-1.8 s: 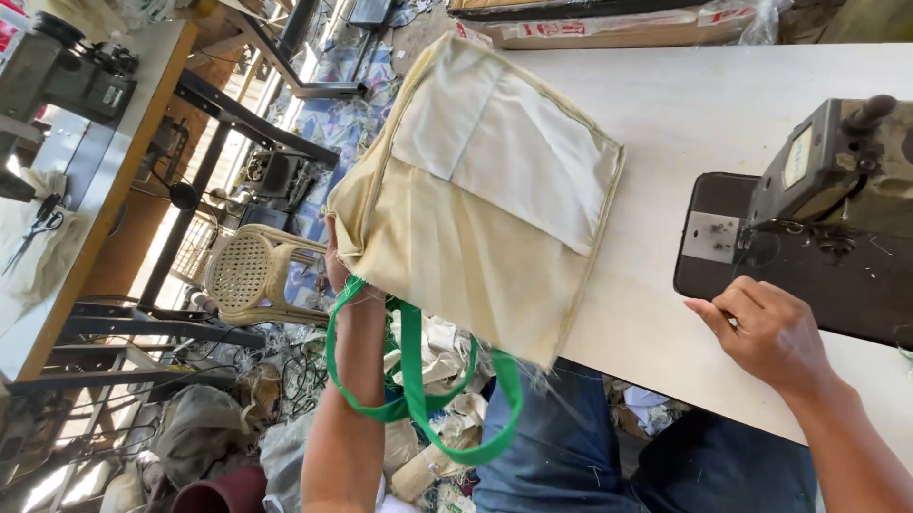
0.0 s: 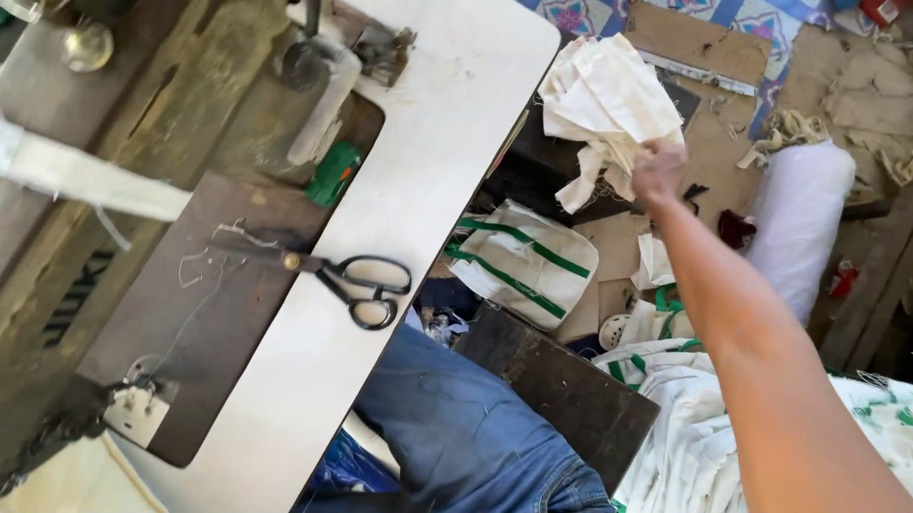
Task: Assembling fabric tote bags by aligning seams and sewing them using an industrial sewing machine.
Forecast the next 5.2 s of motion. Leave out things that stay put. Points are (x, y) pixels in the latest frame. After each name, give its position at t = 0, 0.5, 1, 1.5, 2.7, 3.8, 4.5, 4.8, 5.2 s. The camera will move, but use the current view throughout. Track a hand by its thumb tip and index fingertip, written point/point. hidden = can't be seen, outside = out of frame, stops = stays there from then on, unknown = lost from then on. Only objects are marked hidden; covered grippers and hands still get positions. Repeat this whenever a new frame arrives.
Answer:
white fabric pocket piece: (628, 107) (593, 82) (418, 503) outside outside outside outside outside outside
right hand: (630, 156)/(634, 150) (640, 74)/(627, 70) (378, 458)/(346, 424) outside outside (359, 497)/(339, 463) unknown

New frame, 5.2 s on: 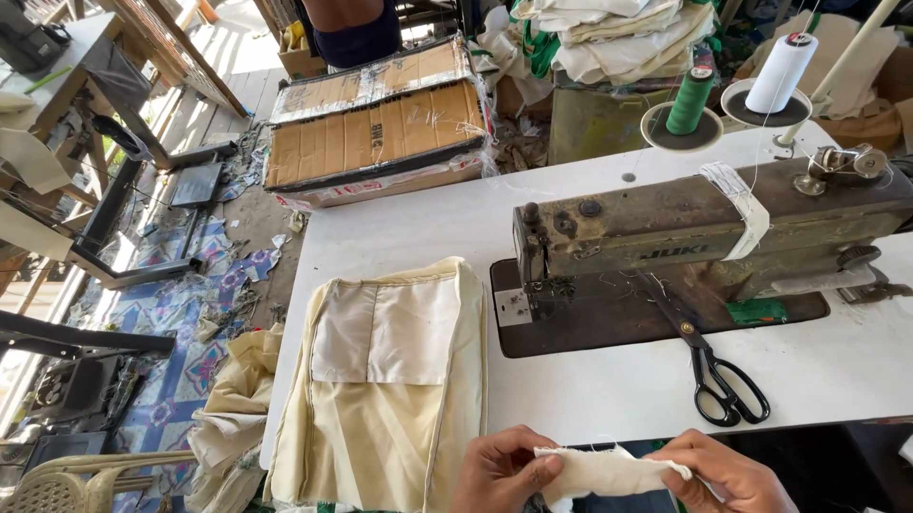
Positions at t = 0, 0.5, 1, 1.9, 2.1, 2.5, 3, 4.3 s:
white fabric pocket piece: (611, 473) (598, 482) (602, 482) (588, 455) (585, 452) (562, 434) (522, 338) (429, 330)
left hand: (559, 455)/(560, 456) (531, 429)/(532, 444) (537, 445)/(551, 447) (548, 456)/(550, 431) (546, 446)/(546, 425) (520, 426)/(514, 420) (519, 310)/(536, 296) (476, 302)/(469, 290)
right hand: (663, 473)/(644, 463) (656, 464)/(635, 460) (668, 461)/(664, 449) (645, 465)/(636, 429) (640, 458)/(635, 428) (627, 429)/(617, 419) (519, 386)/(520, 390) (477, 363)/(485, 369)

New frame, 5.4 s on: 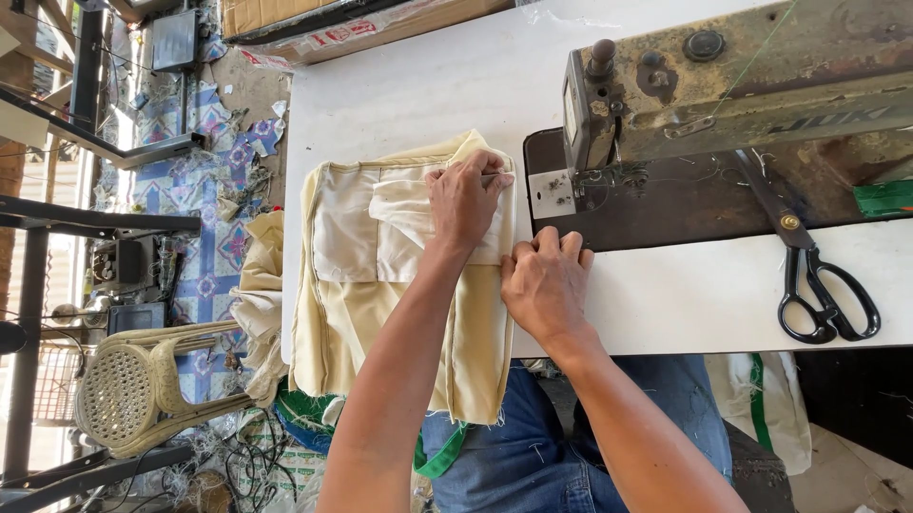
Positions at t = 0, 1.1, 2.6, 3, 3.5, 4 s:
cream tote bag with green handles: (407, 284) (402, 283) (468, 318) (467, 305) stops
white fabric pocket piece: (445, 221) (447, 221) (510, 250) (513, 240) stops
left hand: (510, 177)/(499, 167) (511, 236)/(506, 194) (581, 263)/(571, 217) (582, 254)/(577, 206) (584, 253)/(583, 208) (586, 248)/(585, 204)
right hand: (507, 260)/(519, 269) (506, 309)/(503, 265) (585, 239)/(586, 201) (610, 213)/(612, 192) (595, 218)/(591, 200) (595, 220)/(587, 198)

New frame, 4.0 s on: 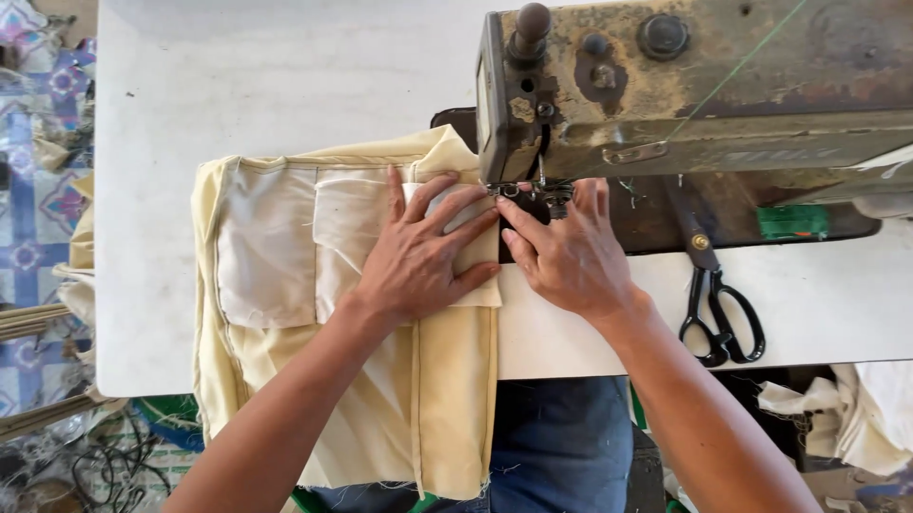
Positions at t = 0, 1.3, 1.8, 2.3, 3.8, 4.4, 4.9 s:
cream tote bag with green handles: (349, 321) (350, 324) (350, 330) (348, 323) (357, 329) (344, 341) (346, 346)

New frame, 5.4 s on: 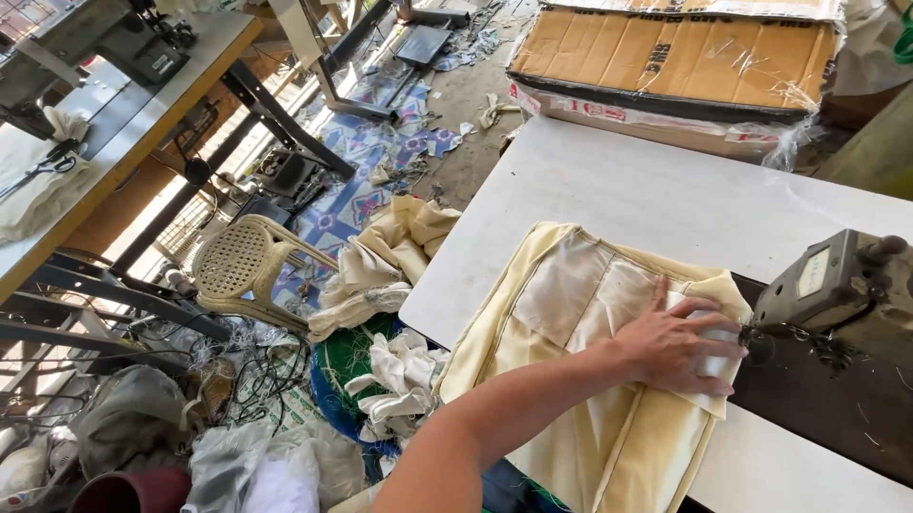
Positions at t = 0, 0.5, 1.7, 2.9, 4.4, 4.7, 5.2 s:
cream tote bag with green handles: (592, 373) (593, 371) (591, 381) (606, 368) (614, 366) (610, 366) (592, 367)
white fabric pocket piece: (656, 335) (652, 329) (657, 336) (676, 333) stops
left hand: (730, 393)/(740, 359) (726, 385)/(741, 350) (731, 393)/(747, 356) (715, 332)/(712, 293) (677, 241)/(682, 242) (720, 324)/(726, 319) (718, 314)/(718, 317)

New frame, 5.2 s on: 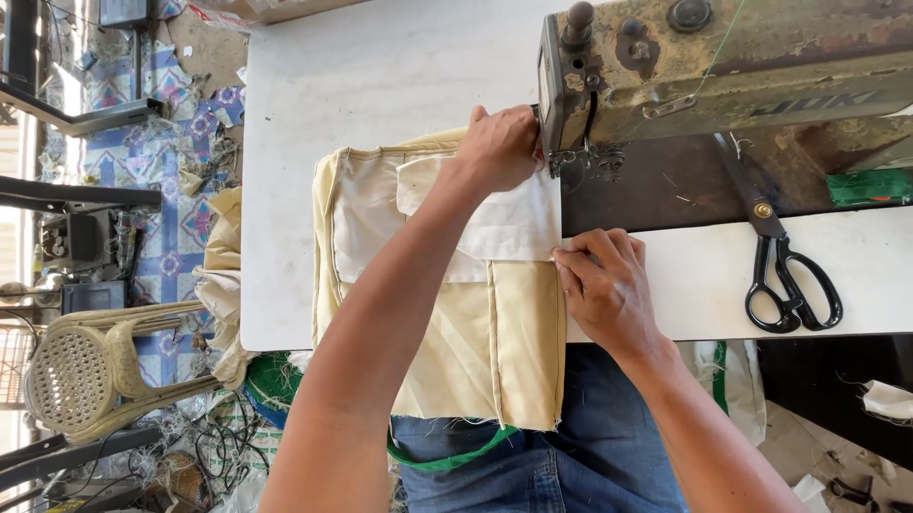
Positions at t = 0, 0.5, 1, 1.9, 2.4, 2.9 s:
left hand: (529, 154)/(531, 158) (527, 161)/(527, 152) (532, 150)/(526, 149) (544, 250)/(545, 245) (538, 261)/(549, 240) (534, 267)/(552, 244)
right hand: (558, 258)/(558, 259) (557, 257)/(558, 260) (559, 258)/(559, 260) (556, 254)/(555, 252) (548, 267)/(553, 249) (544, 284)/(548, 266)

